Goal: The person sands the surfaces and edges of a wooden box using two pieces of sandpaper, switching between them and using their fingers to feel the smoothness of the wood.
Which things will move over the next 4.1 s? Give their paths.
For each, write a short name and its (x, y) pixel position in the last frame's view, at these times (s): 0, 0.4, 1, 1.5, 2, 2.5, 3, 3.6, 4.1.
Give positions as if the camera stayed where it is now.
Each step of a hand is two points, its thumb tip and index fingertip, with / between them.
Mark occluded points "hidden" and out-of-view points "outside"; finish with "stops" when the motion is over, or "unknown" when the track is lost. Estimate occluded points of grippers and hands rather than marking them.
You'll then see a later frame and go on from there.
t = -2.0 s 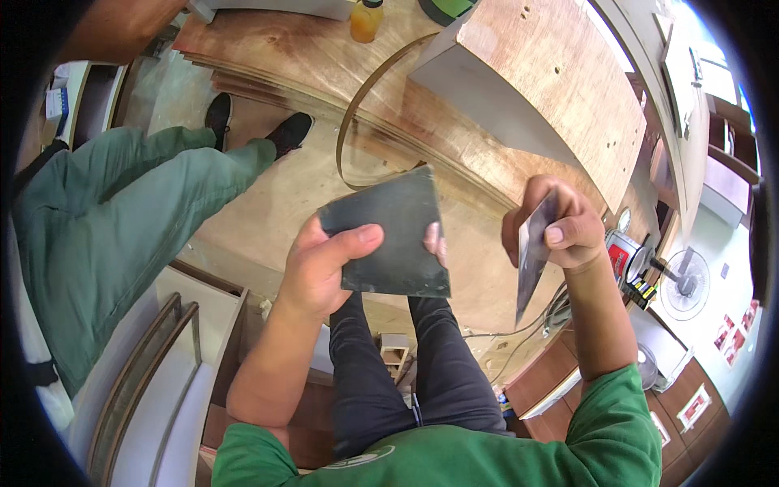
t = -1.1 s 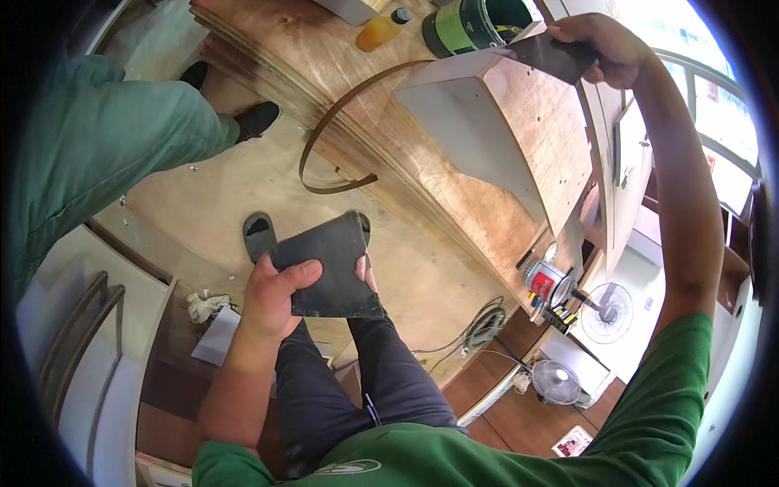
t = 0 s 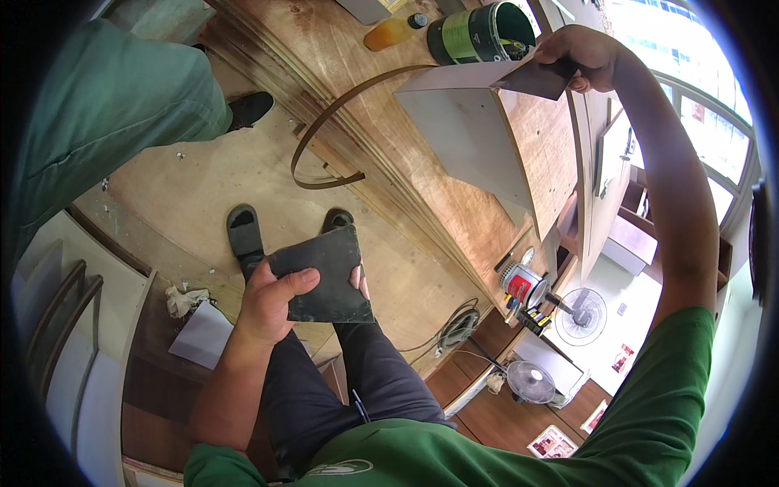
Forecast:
dark gray metal scraper plate: (323, 276) (325, 279) (351, 262) (455, 247) (471, 252) (442, 212) (445, 223) (435, 227) (428, 227)
blue-gray metal scraper plate: (536, 78) (530, 80) (561, 202) (509, 268) (489, 257) (473, 259) (462, 238) (507, 249) (507, 217)
left hand: (314, 276)/(341, 251) (320, 280)/(336, 249) (343, 259)/(368, 233) (451, 229)/(459, 211) (464, 239)/(477, 222) (434, 211)/(432, 192) (446, 241)/(438, 214) (427, 206)/(442, 199) (424, 196)/(425, 182)
right hand: (542, 55)/(539, 63) (534, 54)/(535, 61) (583, 171)/(561, 158) (528, 230)/(506, 225) (503, 224)/(486, 219) (495, 250)/(489, 241) (485, 223)/(475, 218) (505, 289)/(521, 280) (516, 246)/(514, 231)

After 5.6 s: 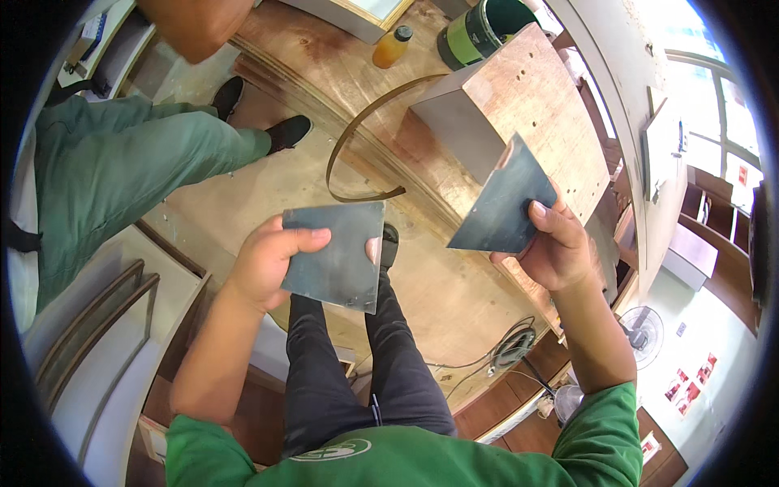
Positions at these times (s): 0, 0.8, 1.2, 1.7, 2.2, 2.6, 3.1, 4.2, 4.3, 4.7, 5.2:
dark gray metal scraper plate: (336, 254) (350, 287) (348, 285) (348, 285) (348, 286) (350, 285) (348, 283) (354, 284) (354, 285) (378, 251) (418, 234)
blue-gray metal scraper plate: (505, 205) (508, 94) (504, 90) (501, 90) (500, 89) (499, 90) (499, 90) (500, 99) (505, 104) (535, 153) (503, 240)
left hand: (320, 235)/(345, 222) (341, 276)/(356, 265) (341, 274)/(353, 266) unknown
right hand: (537, 208)/(514, 172) (520, 125)/(496, 92) (524, 121)/(492, 86) (517, 118)/(485, 88) (515, 118)/(485, 89) (516, 123)/(485, 90) (520, 126)/(483, 90) (524, 133)/(484, 97) (522, 135)/(490, 102) (553, 178)/(526, 148) (503, 278)/(492, 265)

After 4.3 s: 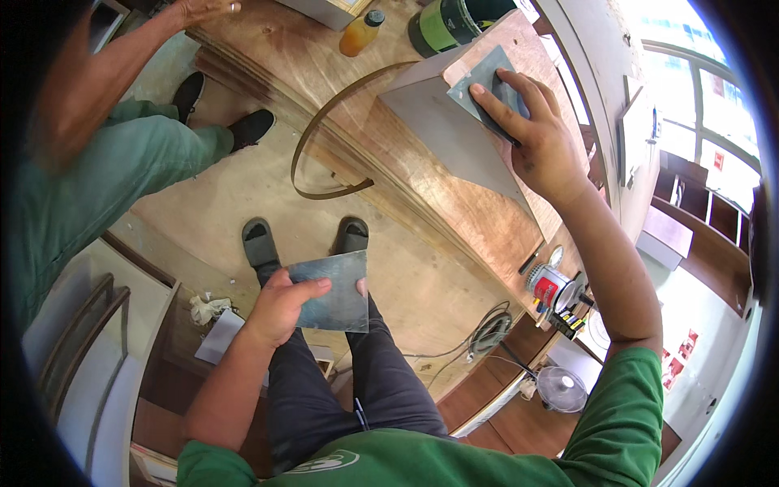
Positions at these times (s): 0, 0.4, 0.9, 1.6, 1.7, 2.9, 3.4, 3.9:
dark gray metal scraper plate: (330, 292) (354, 257) (400, 240) (272, 246) (263, 237) (210, 185) stops
blue-gray metal scraper plate: (489, 93) (521, 146) (491, 241) (513, 142) (509, 136) (466, 120) (456, 134) (451, 140)
left hand: (325, 283)/(337, 269) (349, 253)/(364, 232) (377, 222)/(404, 197) (246, 241)/(265, 209) (242, 223)/(263, 196) (194, 172)/(228, 158) stops
right hand: (506, 126)/(474, 91) (539, 172)/(512, 140) (491, 279)/(483, 271) (500, 199)/(505, 129) (501, 183)/(507, 112) (455, 163)/(464, 94) (441, 185)/(454, 104) (435, 190)/(449, 111)

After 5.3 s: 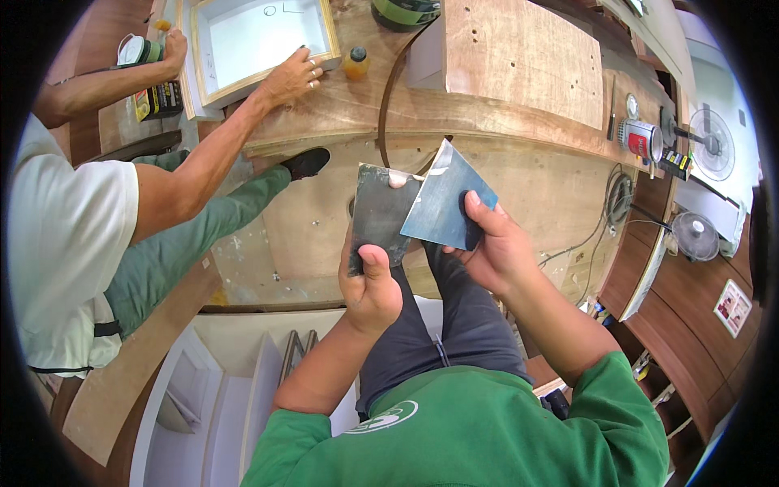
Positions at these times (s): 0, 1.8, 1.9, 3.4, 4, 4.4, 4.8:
dark gray metal scraper plate: (381, 215) (420, 92) (419, 95) (419, 122) (449, 187) (448, 213) (424, 170)
blue-gray metal scraper plate: (448, 201) (537, 178) (537, 179) (535, 176) (505, 155) (493, 156) (554, 159)
left hand: (366, 250)/(379, 209) (424, 102)/(426, 73) (423, 105)/(425, 76) (419, 134)/(419, 107) (447, 205)/(431, 173) (452, 226)/(441, 193) (436, 183)/(421, 159)
right hand: (473, 194)/(455, 187) (559, 168)/(527, 159) (558, 168)/(527, 159) (557, 168)/(524, 157) (528, 145)/(499, 136) (516, 145)/(485, 135) (576, 148)/(543, 138)

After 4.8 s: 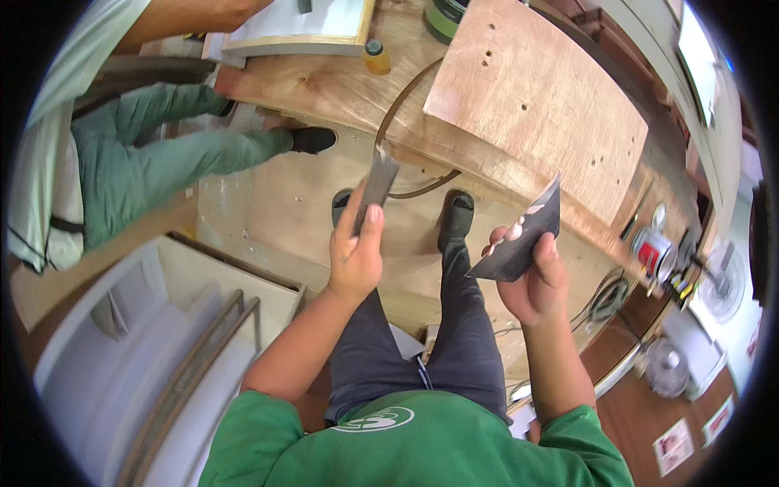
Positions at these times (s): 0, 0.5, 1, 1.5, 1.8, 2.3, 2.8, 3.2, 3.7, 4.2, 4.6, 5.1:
dark gray metal scraper plate: (376, 190) (424, 141) (422, 146) (427, 126) (434, 125) (446, 132) (456, 137) (476, 181) (457, 258) (389, 274) (378, 283) (351, 266)
blue-gray metal scraper plate: (523, 239) (569, 233) (582, 238) (562, 244) (558, 245) (559, 245) (562, 245) (574, 239) (528, 255) (524, 208) (457, 234) (513, 168)
left hand: (380, 209)/(380, 178) (436, 153)/(423, 129) (434, 160)/(417, 131) (436, 139)/(422, 113) (446, 141)/(426, 113) (463, 145)/(436, 115) (470, 151)/(446, 119) (477, 191)/(467, 160) (424, 257)/(453, 219) (359, 269)/(397, 229) (352, 270)/(375, 238) (332, 263)/(348, 234)
right hand: (557, 237)/(523, 209) (589, 225)/(565, 215) (600, 230)/(579, 238) (589, 236)/(555, 247) (586, 234)/(552, 246) (583, 235)/(553, 242) (594, 235)/(553, 242) (610, 229)/(568, 233) (537, 300)/(524, 266) (546, 242)/(515, 219) (511, 271)/(454, 258) (544, 173)/(512, 145)

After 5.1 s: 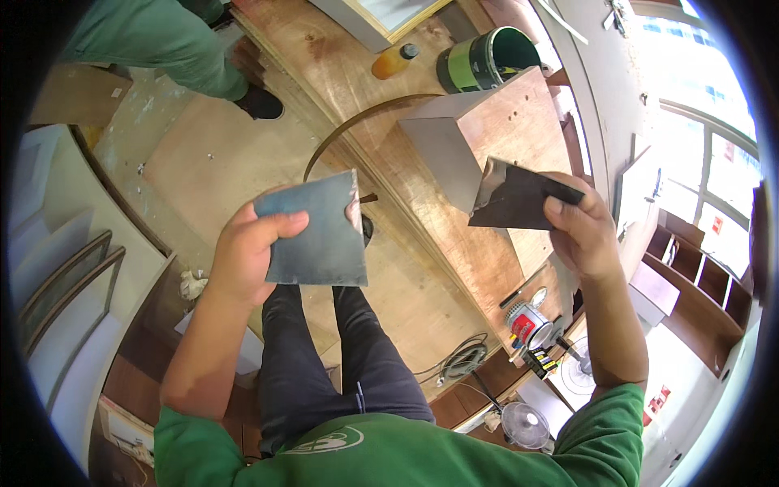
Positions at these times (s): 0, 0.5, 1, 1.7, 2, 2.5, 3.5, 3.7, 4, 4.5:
dark gray metal scraper plate: (316, 231) (307, 249) (297, 246) (298, 247) (300, 247) (300, 248) (304, 250) (307, 250) (326, 248) (413, 250)
blue-gray metal scraper plate: (521, 197) (525, 142) (499, 135) (490, 129) (489, 132) (481, 151) (469, 163) (467, 172) (438, 238) (478, 282)
left hand: (302, 218)/(323, 196) (299, 241)/(306, 225) (290, 239)/(295, 222) (291, 238)/(297, 223) (292, 238)/(298, 223) (294, 239)/(300, 226) (298, 242)/(303, 227) (300, 241)/(304, 226) (318, 245)/(324, 222) (403, 237)/(420, 213)
right hand: (545, 209)/(527, 181) (544, 171)/(534, 137) (522, 158)/(508, 132) (521, 153)/(506, 133) (516, 159)/(500, 130) (489, 184)/(484, 138) (463, 206)/(468, 148) (460, 214)/(464, 158) (455, 277)/(450, 228) (465, 312)/(477, 294)

